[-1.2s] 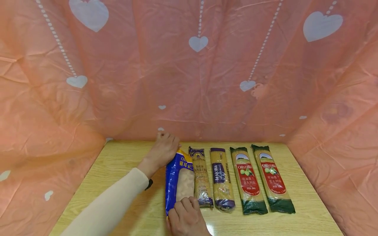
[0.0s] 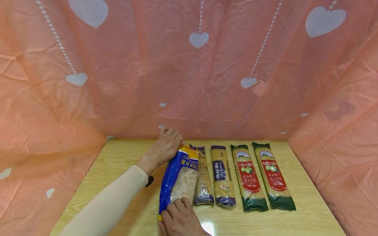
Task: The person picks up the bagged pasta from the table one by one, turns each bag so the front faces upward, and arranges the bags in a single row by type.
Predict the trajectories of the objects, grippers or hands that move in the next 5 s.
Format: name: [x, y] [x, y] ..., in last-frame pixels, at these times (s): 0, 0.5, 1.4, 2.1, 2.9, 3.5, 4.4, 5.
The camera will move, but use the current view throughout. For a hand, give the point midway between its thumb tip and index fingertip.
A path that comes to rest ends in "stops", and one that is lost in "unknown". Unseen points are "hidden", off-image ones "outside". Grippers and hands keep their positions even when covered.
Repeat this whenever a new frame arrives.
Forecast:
blue and yellow bag of orecchiette pasta: [180, 181] [178, 182] [176, 183] [174, 182] [172, 183] [173, 182] [171, 183] [164, 178]
left hand: [178, 142] [176, 143] [174, 144] [170, 144] [159, 149] [158, 150] [173, 180] [168, 186]
right hand: [160, 220] [179, 201] [188, 193] [187, 195] [189, 192] [187, 188] [181, 200] [172, 193]

